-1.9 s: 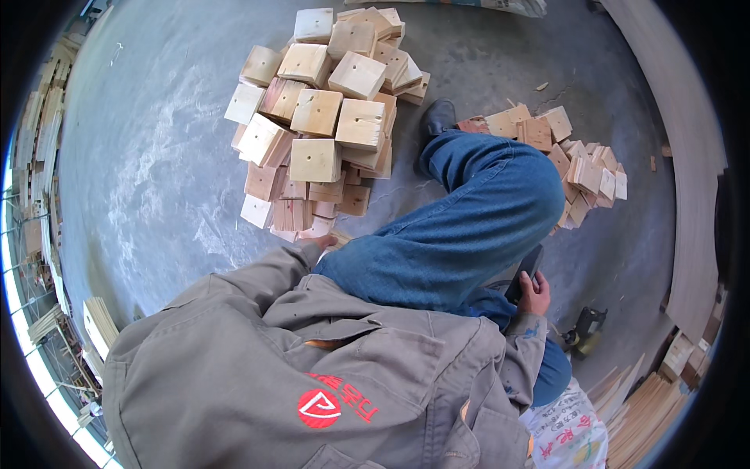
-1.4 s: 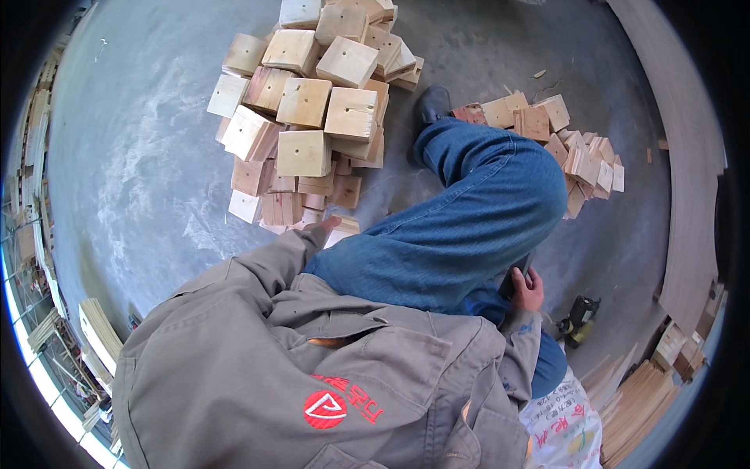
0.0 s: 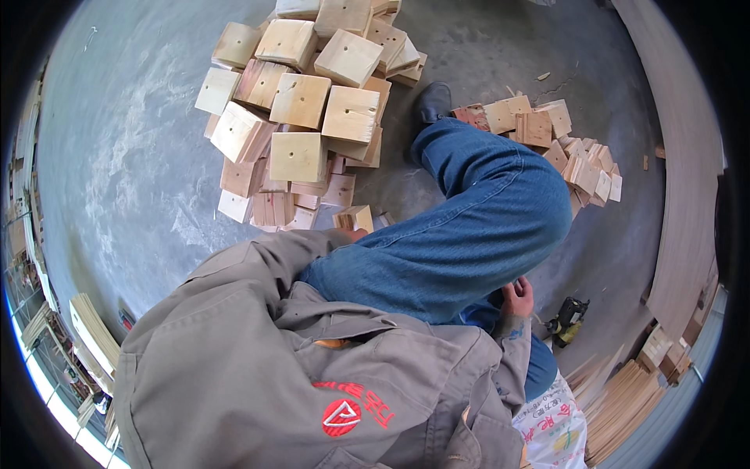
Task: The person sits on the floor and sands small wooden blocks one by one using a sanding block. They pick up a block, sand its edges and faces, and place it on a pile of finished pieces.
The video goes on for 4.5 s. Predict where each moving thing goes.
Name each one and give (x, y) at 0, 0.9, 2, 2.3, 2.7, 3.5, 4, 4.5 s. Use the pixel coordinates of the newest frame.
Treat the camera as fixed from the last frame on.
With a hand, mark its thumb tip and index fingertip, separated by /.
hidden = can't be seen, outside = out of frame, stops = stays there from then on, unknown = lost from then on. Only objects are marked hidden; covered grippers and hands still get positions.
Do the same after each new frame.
dark gray sanding block: (506, 290) (505, 287) (554, 285) (569, 303) (570, 299) (563, 290) (562, 289) (540, 263)
layered plywood block: (354, 222) (329, 221) hidden hidden hidden hidden hidden hidden
plywood block with several dark holes: hidden hidden (538, 182) (538, 182) (538, 182) (525, 171) (521, 212) (520, 250)
left hand: (367, 251)/(367, 240) (333, 255)/(328, 247) (342, 123)/(342, 118) (522, 22)/outside (526, 165)/(556, 133) (507, 177)/(525, 147) (508, 216)/(528, 185) (503, 256)/(542, 219)
right hand: (505, 279)/(517, 274) (504, 275)/(517, 269) (561, 295)/(555, 282) (568, 315)/(570, 298) (567, 311)/(568, 291) (568, 303)/(558, 281) (562, 300)/(561, 281) (533, 271)/(543, 261)

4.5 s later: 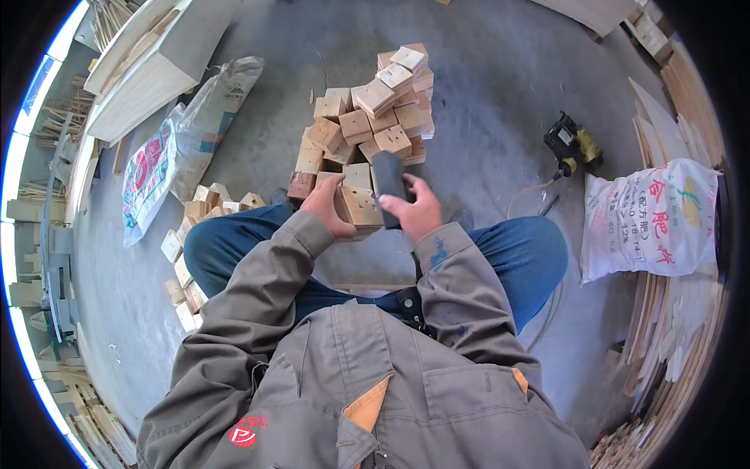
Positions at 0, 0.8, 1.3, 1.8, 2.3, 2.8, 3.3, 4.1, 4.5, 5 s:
dark gray sanding block: (390, 188) (420, 179) (404, 175) (389, 175) (377, 194) (380, 180) (416, 166) (423, 172) (410, 172) (398, 171)
plywood block with several dark holes: (359, 208) (362, 209) (351, 182) (358, 181) (337, 169) (346, 177) (373, 190) (363, 185) (356, 183) (364, 183)
left hand: (351, 228)/(341, 176) (361, 230)/(344, 176) (330, 184)/(336, 182) (345, 195)/(361, 187) (327, 177)/(339, 173) (333, 183)/(346, 181) (362, 198)/(362, 184) (348, 187)/(354, 186) (331, 190)/(353, 167) (333, 179)/(348, 169)
right hand: (383, 202)/(402, 179) (408, 188)/(429, 175) (400, 180)/(415, 167) (380, 188)/(402, 162) (371, 211)/(391, 178) (375, 193)/(394, 163) (404, 180)/(428, 159) (415, 179)/(433, 167) (406, 177)/(414, 169) (402, 177)/(399, 167)

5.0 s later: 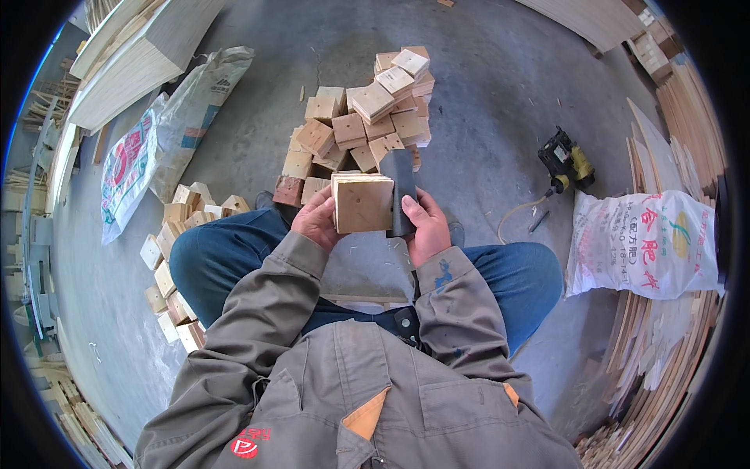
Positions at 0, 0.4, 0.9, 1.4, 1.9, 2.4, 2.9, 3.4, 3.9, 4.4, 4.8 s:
dark gray sanding block: (400, 191) (397, 194) (394, 198) (398, 194) (393, 197) (418, 187) (382, 199) (386, 202) (405, 197) (441, 178) (372, 199)
plywood block with several dark holes: (362, 202) (353, 206) (355, 210) (358, 212) (358, 218) (364, 229) (369, 242) (357, 230) (360, 230) (357, 226) (328, 202)
left hand: (330, 198)/(345, 183) (356, 224)/(339, 187) (359, 235)/(337, 185) (356, 238)/(342, 185) (350, 241)/(348, 188) (344, 249)/(359, 200) (349, 258)/(363, 209) (340, 246)/(355, 200) (340, 246)/(358, 202) (337, 242)/(358, 199) (315, 209)/(336, 178)
right hand: (405, 199)/(401, 186) (400, 202)/(407, 185) (393, 215)/(408, 188) (401, 214)/(413, 183) (401, 227)/(407, 190) (415, 208)/(428, 181) (389, 222)/(396, 194) (392, 229)/(398, 198) (407, 226)/(415, 194) (433, 193)/(449, 167) (370, 224)/(388, 188)

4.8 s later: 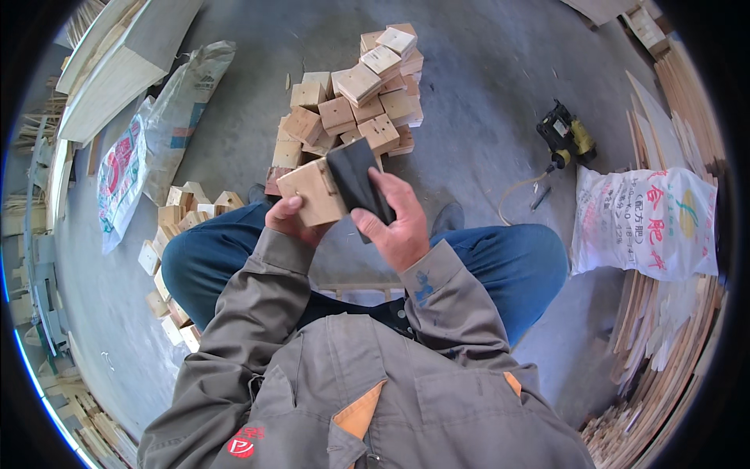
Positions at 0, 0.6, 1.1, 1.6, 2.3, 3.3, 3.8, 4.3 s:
dark gray sanding block: (360, 188) (369, 182) (418, 169) (395, 181) (415, 191) (430, 193) (424, 197) (432, 198)
plywood block with several dark holes: (314, 193) (321, 194) (320, 188) (331, 189) (154, 199) (288, 333) (278, 329) (297, 329)
left hand: (300, 202)/(322, 167) (304, 197)/(323, 167) (309, 189)/(312, 183) (321, 188)/(324, 185) (140, 220)/(144, 203) (281, 338)/(283, 333) (268, 331)/(278, 332) (294, 335)/(294, 332)
right hand: (359, 214)/(376, 174) (369, 203)/(388, 164) (409, 177)/(424, 166) (397, 180)/(403, 174) (416, 166)/(418, 163) (438, 180)/(438, 182) (427, 183)/(427, 185) (434, 187)/(436, 190)

